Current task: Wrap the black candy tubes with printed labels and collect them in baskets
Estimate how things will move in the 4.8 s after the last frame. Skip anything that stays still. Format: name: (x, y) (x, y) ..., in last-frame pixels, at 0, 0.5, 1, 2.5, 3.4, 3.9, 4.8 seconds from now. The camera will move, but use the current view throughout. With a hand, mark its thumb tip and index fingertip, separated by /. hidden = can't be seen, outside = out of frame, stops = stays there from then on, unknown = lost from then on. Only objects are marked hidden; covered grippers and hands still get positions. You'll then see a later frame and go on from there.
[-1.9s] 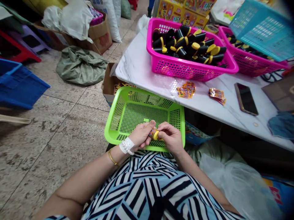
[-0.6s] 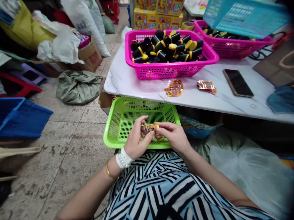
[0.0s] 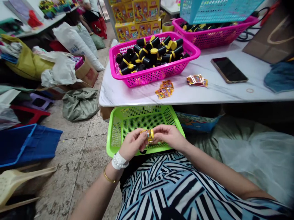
black candy tube with yellow cap and printed label: (149, 134) (153, 139) (152, 143) (148, 137) (150, 139) (152, 143) (149, 143)
left hand: (148, 133)/(149, 137) (149, 134)/(150, 137) (153, 135)/(156, 140) (154, 139)/(152, 133) (144, 134)/(145, 139) (152, 144)/(155, 141) (153, 144)/(153, 137)
right hand: (154, 136)/(151, 133) (156, 142)/(153, 135) (156, 140)/(154, 138) (154, 138)/(154, 138) (159, 143)/(156, 137) (157, 146)/(157, 139) (158, 146)/(155, 134)

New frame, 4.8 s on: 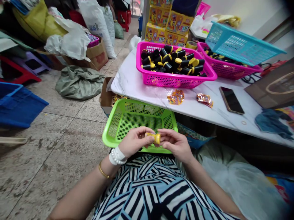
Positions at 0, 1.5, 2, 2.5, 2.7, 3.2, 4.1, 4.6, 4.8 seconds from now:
black candy tube with yellow cap and printed label: (154, 139) hidden (144, 117) stops
orange printed label sleeve: hidden (157, 111) (154, 122) (152, 130) (154, 128) (152, 130) (144, 134) (157, 85) (145, 112)
left hand: (157, 141)/(156, 136) (157, 116)/(155, 115) (154, 124)/(152, 121) (151, 124)/(149, 119) (144, 123)/(143, 124) (147, 130)/(148, 131) (144, 134)/(144, 135) (135, 124)/(136, 123) (129, 119)/(134, 119)
right hand: (160, 145)/(159, 133) (163, 117)/(161, 119) (157, 128)/(155, 130) (152, 124)/(153, 132) (156, 122)/(154, 131) (156, 125)/(155, 134) (146, 133)/(149, 142) (161, 78)/(166, 94) (149, 106)/(153, 117)

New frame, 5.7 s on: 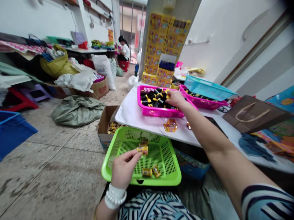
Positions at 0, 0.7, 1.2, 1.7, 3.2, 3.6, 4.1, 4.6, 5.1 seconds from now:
black candy tube with yellow cap: (168, 97) (154, 145) (154, 149) (153, 148) (153, 163) (154, 164) (152, 166) hidden hidden
orange printed label sleeve: (143, 150) (145, 147) (144, 150) (145, 149) (152, 164) (154, 164) (152, 166) hidden hidden
orange printed label sleeve: hidden hidden hidden hidden hidden hidden hidden (169, 127) (154, 156)
left hand: (142, 155)/(141, 152) (144, 147)/(141, 149) (143, 148)/(142, 149) (144, 149)/(144, 149) (156, 170)/(157, 158) (153, 156)/(154, 163) (152, 155)/(150, 158) (156, 154)/(154, 152) (155, 153)/(154, 155)
right hand: (166, 99)/(168, 97) (156, 147)/(155, 142) (154, 152)/(156, 147) (154, 153)/(155, 145) (157, 164)/(156, 161) (160, 169)/(159, 162) (163, 153)/(159, 150) (170, 128)/(169, 130) (155, 155)/(155, 150)

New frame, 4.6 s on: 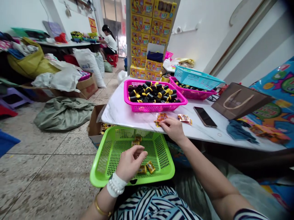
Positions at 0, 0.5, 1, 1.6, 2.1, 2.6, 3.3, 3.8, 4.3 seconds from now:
black candy tube with yellow cap: hidden hidden hidden hidden hidden hidden (147, 141) (145, 145) (143, 147)
orange printed label sleeve: (159, 122) (144, 155) (147, 154) (141, 159) (133, 156) (137, 150) (139, 145) (137, 146) (138, 148)
left hand: (147, 152)/(145, 150) (144, 152)/(144, 153) (138, 156)/(141, 158) (137, 159)/(139, 161) (134, 160)/(134, 161) (135, 150)/(136, 150) (137, 144)/(137, 145) (135, 145)/(134, 146) (136, 148)/(135, 149)
right hand: (161, 124)/(160, 125) (146, 154)/(146, 148) (150, 150)/(152, 161) (146, 157)/(150, 168) (140, 150)/(144, 158) (160, 93)/(160, 94) (151, 141)/(147, 135) (149, 147)/(146, 141) (147, 152)/(144, 145)

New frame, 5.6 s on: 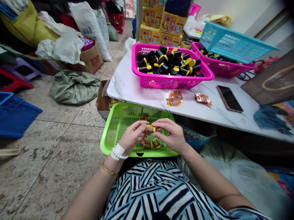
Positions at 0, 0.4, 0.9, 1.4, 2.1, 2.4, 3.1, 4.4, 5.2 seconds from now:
black candy tube with yellow cap: (151, 129) (150, 131) (152, 131) (150, 134) (148, 138) (147, 136) (150, 143) hidden (160, 121)
orange printed label sleeve: (149, 129) (149, 131) (150, 131) (149, 134) (147, 138) (146, 136) (149, 142) hidden (160, 121)
orange printed label sleeve: hidden hidden hidden hidden hidden hidden hidden (161, 116) (153, 134)
left hand: (149, 125)/(150, 125) (154, 133)/(155, 129) (149, 128)/(152, 133) (152, 133)/(152, 132) (148, 141)/(150, 135) (148, 136)/(148, 133) (149, 130)/(149, 139) (160, 123)/(156, 120) (145, 133)/(146, 135)
right hand: (154, 134)/(152, 126) (156, 137)/(155, 128) (156, 137)/(156, 129) (153, 136)/(153, 137) (151, 141)/(150, 136) (149, 141)/(151, 134) (153, 146)/(152, 139) (168, 117)/(166, 114) (156, 129)/(157, 138)

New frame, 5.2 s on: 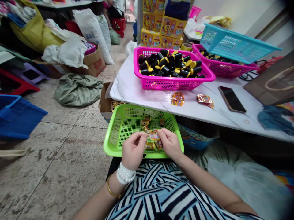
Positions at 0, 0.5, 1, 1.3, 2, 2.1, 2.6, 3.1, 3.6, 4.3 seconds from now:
black candy tube with yellow cap: hidden hidden hidden (161, 61) (156, 121) (158, 120) (155, 121) (153, 125) (154, 127) (154, 129)
orange printed label sleeve: (154, 135) (148, 137) (144, 135) (144, 127) (147, 123) (148, 123) (147, 124) (145, 126) (146, 127) (145, 130)
left hand: (147, 134)/(148, 136) (146, 138)/(147, 137) (144, 134)/(144, 133) (142, 127)/(143, 127) (146, 123)/(145, 123) (146, 123)/(145, 123) (146, 123)/(145, 124) (143, 123)/(144, 126) (145, 126)/(143, 126) (144, 128)/(142, 130)
right hand: (157, 131)/(158, 140) (152, 137)/(154, 146) (164, 71)/(163, 74) (165, 70)/(163, 66) (157, 123)/(157, 117) (157, 122)/(158, 117) (155, 123)/(155, 117) (152, 129)/(155, 122) (153, 131)/(155, 125) (152, 133)/(154, 126)

